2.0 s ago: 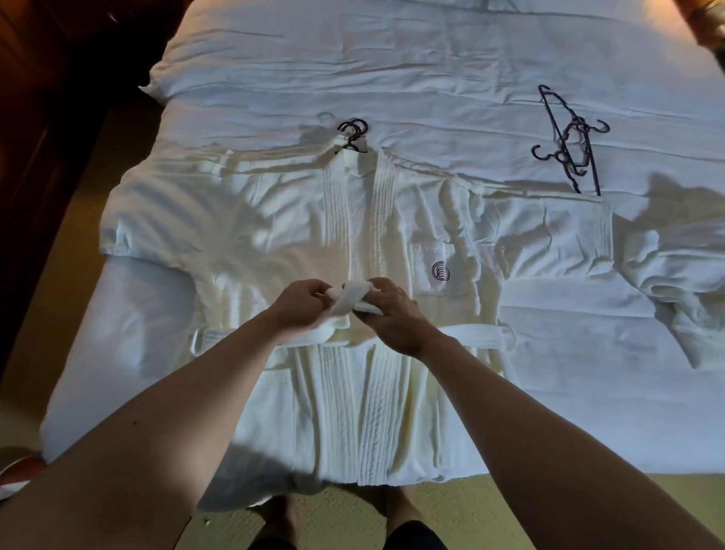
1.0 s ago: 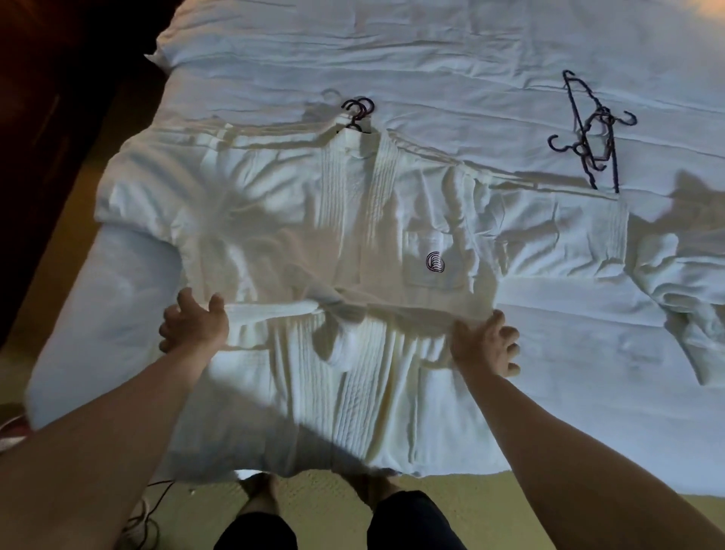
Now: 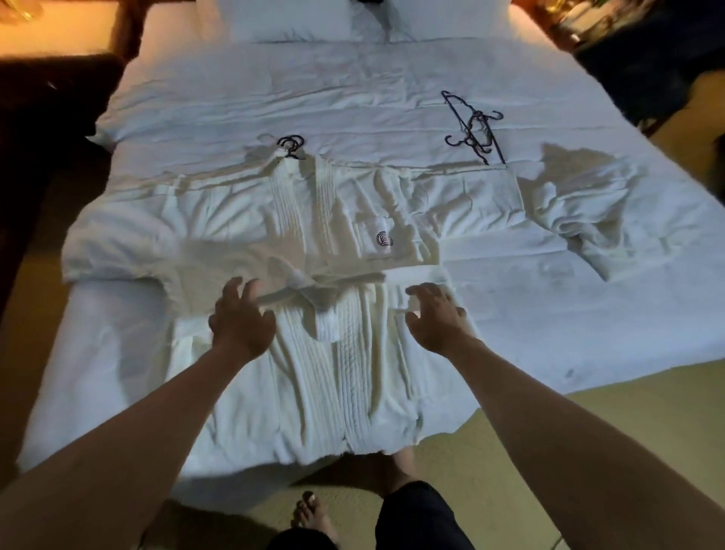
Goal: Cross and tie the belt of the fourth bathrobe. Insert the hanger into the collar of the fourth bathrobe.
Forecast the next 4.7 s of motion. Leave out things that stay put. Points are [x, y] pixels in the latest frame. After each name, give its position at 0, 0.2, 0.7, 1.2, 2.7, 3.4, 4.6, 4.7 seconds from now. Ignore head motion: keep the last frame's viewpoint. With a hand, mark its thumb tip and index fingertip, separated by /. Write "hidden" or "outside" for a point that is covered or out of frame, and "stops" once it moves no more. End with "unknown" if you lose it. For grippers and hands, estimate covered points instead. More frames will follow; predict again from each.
white bathrobe: [312, 284] [312, 284] [312, 284] [312, 284] [312, 284] [312, 284] [316, 267] [316, 266]
dark plastic hanger: [481, 138] [481, 138] [481, 138] [481, 138] [480, 143] [486, 139] [316, 195] [300, 196]
left hand: [270, 316]/[258, 287] [332, 315]/[336, 289] [496, 309]/[503, 281] [580, 291]/[585, 269] [467, 175]/[457, 170] [454, 174]/[449, 176] [269, 186]/[268, 191] [276, 193]/[273, 186]
right hand: [411, 313]/[408, 291] [443, 332]/[431, 317] [625, 334]/[608, 317] [686, 310]/[667, 295] [492, 167]/[488, 165] [520, 141]/[517, 146] [352, 179]/[355, 190] [335, 178]/[335, 189]

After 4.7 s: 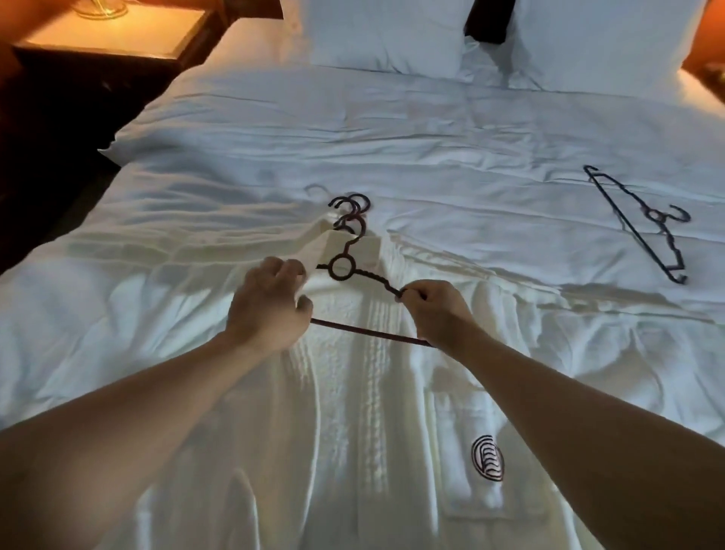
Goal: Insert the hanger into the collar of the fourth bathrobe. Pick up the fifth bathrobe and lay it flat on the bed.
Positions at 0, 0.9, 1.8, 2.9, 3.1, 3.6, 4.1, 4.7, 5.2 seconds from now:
white bathrobe: [340, 442] [346, 442] [354, 431] stops
dark plastic hanger: [346, 295] [357, 270] stops
left hand: [302, 299]/[299, 284] [315, 331]/[327, 327] [363, 305]/[358, 270] [363, 295]/[327, 248] [362, 298]/[329, 248] [354, 313]/[361, 274] outside/[629, 506] unknown
right hand: [413, 295]/[408, 311] [453, 312]/[441, 317] [415, 300]/[422, 266] [393, 291]/[412, 261] [391, 292]/[409, 263] [476, 347]/[475, 325] outside unknown

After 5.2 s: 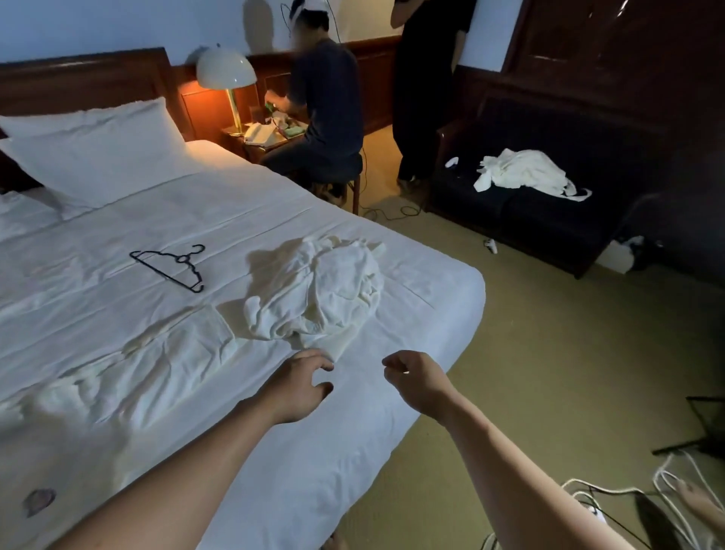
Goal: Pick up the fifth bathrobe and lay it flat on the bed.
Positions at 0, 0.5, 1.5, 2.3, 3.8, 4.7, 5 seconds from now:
white bathrobe: [317, 289] [317, 289] [323, 293] [328, 293] [402, 425] outside outside
left hand: [329, 383]/[331, 365] [337, 338]/[334, 328] [350, 301]/[338, 303] [359, 313]/[370, 309] [286, 446]/[329, 446] unknown
right hand: [389, 369]/[383, 362] [379, 320]/[374, 316] [387, 284]/[380, 282] [364, 275]/[365, 287] [551, 430]/[589, 316] unknown

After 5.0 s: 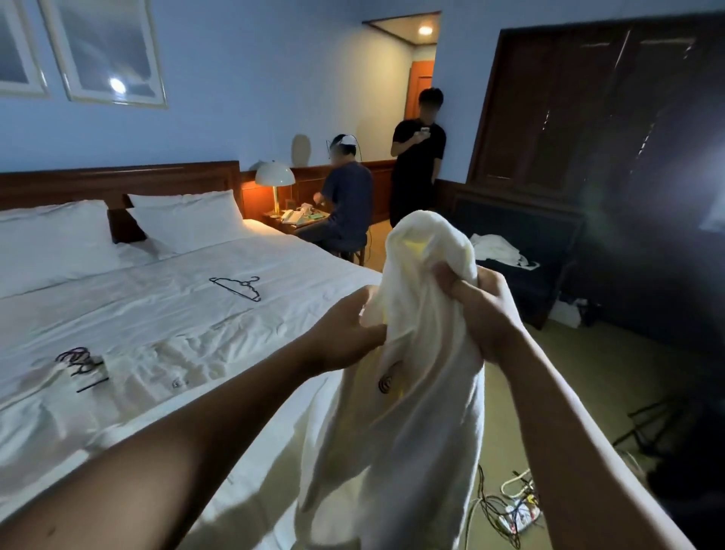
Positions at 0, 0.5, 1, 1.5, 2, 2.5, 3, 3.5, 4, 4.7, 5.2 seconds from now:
white bathrobe: [402, 391] [439, 398] [460, 443] [466, 458] [438, 468] [435, 495] [480, 520] [472, 496] [468, 475] [504, 515] [455, 500]
left hand: [409, 317]/[397, 294] [401, 252]/[404, 261] [493, 310]/[467, 304] [476, 258]/[463, 269] [434, 274]/[419, 292] [383, 400]/[360, 410] [477, 476]/[470, 457] [467, 314]/[474, 317] [402, 326]/[400, 319] [415, 347]/[420, 351] [455, 330]/[464, 319]
right hand: [433, 264]/[436, 290] [495, 310]/[492, 316] [508, 340]/[520, 360] [495, 364]/[495, 362] [459, 463]/[453, 468] [500, 389]/[500, 399] [501, 379]/[502, 380] [515, 382]/[511, 372] [500, 359]/[515, 382] [516, 421]/[522, 442] [466, 408]/[472, 406]

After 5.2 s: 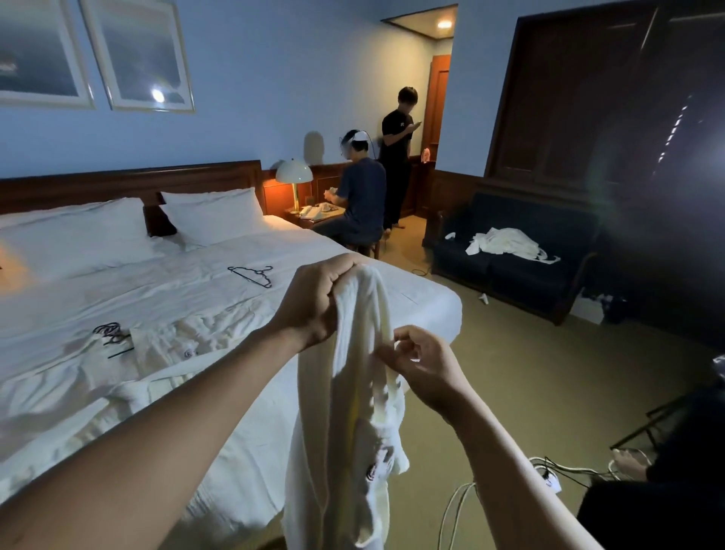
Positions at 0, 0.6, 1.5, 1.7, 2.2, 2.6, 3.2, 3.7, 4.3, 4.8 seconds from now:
white bathrobe: [351, 414] [363, 434] [396, 423] [397, 405] [370, 425] [262, 427] outside outside outside [75, 434]
left hand: [360, 275]/[369, 268] [315, 351]/[320, 345] [364, 350]/[371, 321] [380, 378]/[375, 373] [315, 350]/[317, 335] [60, 274]/[79, 263] outside outside outside outside
right hand: [376, 346]/[384, 345] [412, 306]/[404, 318] [409, 323]/[415, 340] [411, 301]/[414, 311] [398, 289]/[407, 304] [336, 321]/[342, 308] [180, 221]/[190, 232] [142, 204]/[150, 213] [163, 197]/[165, 216] [215, 235]/[229, 247]

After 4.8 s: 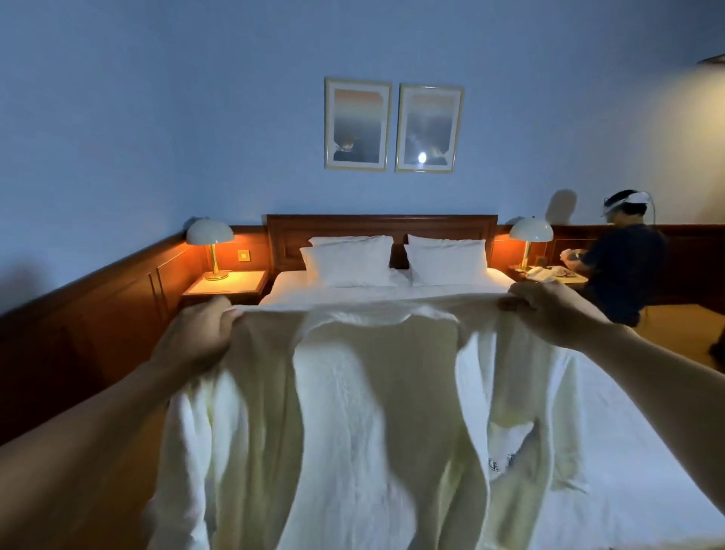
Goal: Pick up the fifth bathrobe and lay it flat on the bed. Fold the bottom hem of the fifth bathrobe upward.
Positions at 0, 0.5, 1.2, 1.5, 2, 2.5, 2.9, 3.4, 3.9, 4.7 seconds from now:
white bathrobe: [368, 431] [406, 455] [352, 294] [341, 325] [342, 387] [342, 398] [342, 395] [332, 393] [335, 402] [339, 412]
left hand: [239, 307]/[230, 322] [269, 375]/[249, 388] [287, 201]/[270, 213] [293, 270]/[282, 263] [322, 391]/[311, 388] [313, 390]/[314, 383] [272, 412]/[269, 417] [272, 417]/[259, 417] [271, 436]/[277, 445] [280, 470]/[277, 476]
right hand: [499, 301]/[507, 315] [502, 351]/[530, 370] [422, 204]/[434, 215] [387, 260]/[394, 255] [352, 384]/[361, 379] [352, 380]/[355, 382] [303, 403]/[312, 408] [321, 392]/[325, 390] [320, 439]/[322, 445] [349, 456]/[347, 460]

